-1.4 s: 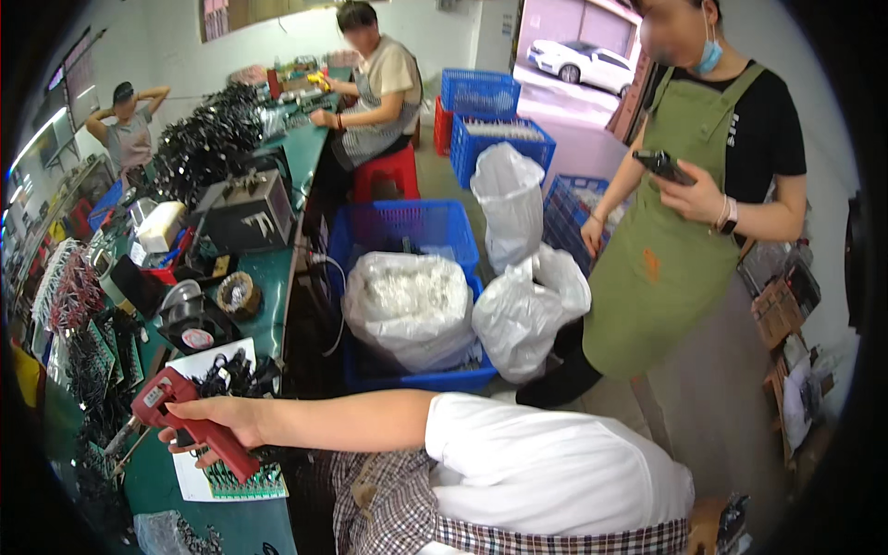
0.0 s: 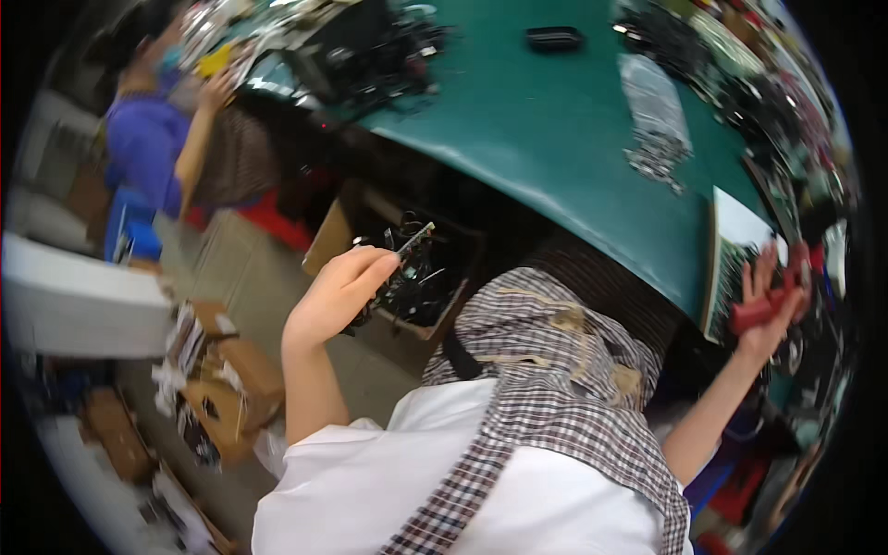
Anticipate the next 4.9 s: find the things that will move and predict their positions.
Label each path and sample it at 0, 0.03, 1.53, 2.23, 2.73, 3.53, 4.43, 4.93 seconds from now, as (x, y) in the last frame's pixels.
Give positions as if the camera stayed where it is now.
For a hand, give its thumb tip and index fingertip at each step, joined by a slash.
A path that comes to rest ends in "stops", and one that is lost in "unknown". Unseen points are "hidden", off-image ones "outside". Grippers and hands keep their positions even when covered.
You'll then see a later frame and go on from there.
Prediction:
red soldering gun: (791, 289) (788, 279) (769, 242) (762, 232) (760, 237) (773, 257) (788, 411) (793, 411)
small circuit board with black cables: (402, 257) (386, 269) hidden hidden hidden hidden hidden hidden
left hand: (390, 262)/(394, 275) (377, 270)/(375, 283) (484, 231)/(488, 215) (504, 237)/(512, 231) (476, 278)/(482, 277) (412, 427)/(418, 426) (622, 401)/(620, 410) (638, 395)/(636, 403)
right hand: (797, 282)/(785, 246) (797, 284)/(786, 244) (773, 242)/(757, 218) (770, 234)/(749, 210) (763, 235)/(748, 214) (784, 270)/(765, 236) (793, 413)/(789, 401) (798, 410)/(794, 399)

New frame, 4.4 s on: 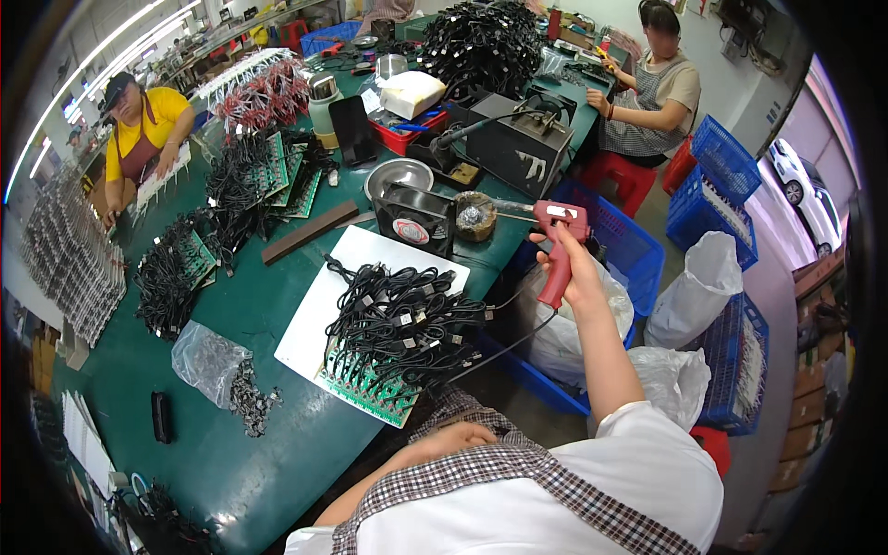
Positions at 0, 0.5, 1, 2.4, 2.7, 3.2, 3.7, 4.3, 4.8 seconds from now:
red soldering gun: (561, 226) (563, 219) (478, 269) (611, 246) (572, 220) (589, 214) (564, 248) (584, 260) (599, 280)
green circuit panel with black USB cables: (391, 340) (391, 340) (391, 340) (394, 345) (390, 344) (418, 338) hidden hidden hidden
left hand: (481, 443)/(491, 440) (467, 454)/(478, 450) (412, 460)/(423, 455) (403, 411)/(365, 355) (388, 414)/(348, 359) (381, 309)/(372, 269) (310, 287)/(315, 278) (334, 265)/(339, 257) (349, 262)/(353, 253)
right hand: (564, 222)/(551, 218) (563, 216)/(550, 213) (500, 288)/(485, 244) (613, 253)/(599, 241) (571, 225)/(557, 218) (582, 220)/(569, 218) (552, 263)/(549, 257) (568, 265)/(561, 266) (590, 284)/(579, 271)

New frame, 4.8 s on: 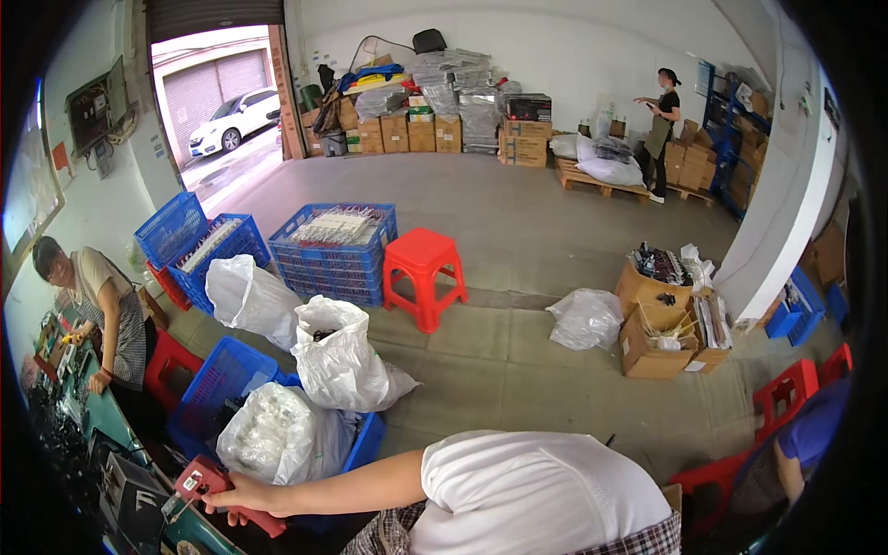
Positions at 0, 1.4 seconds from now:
red soldering gun: (205, 484) (248, 459)
right hand: (206, 499)/(205, 497) (245, 464)/(232, 467)

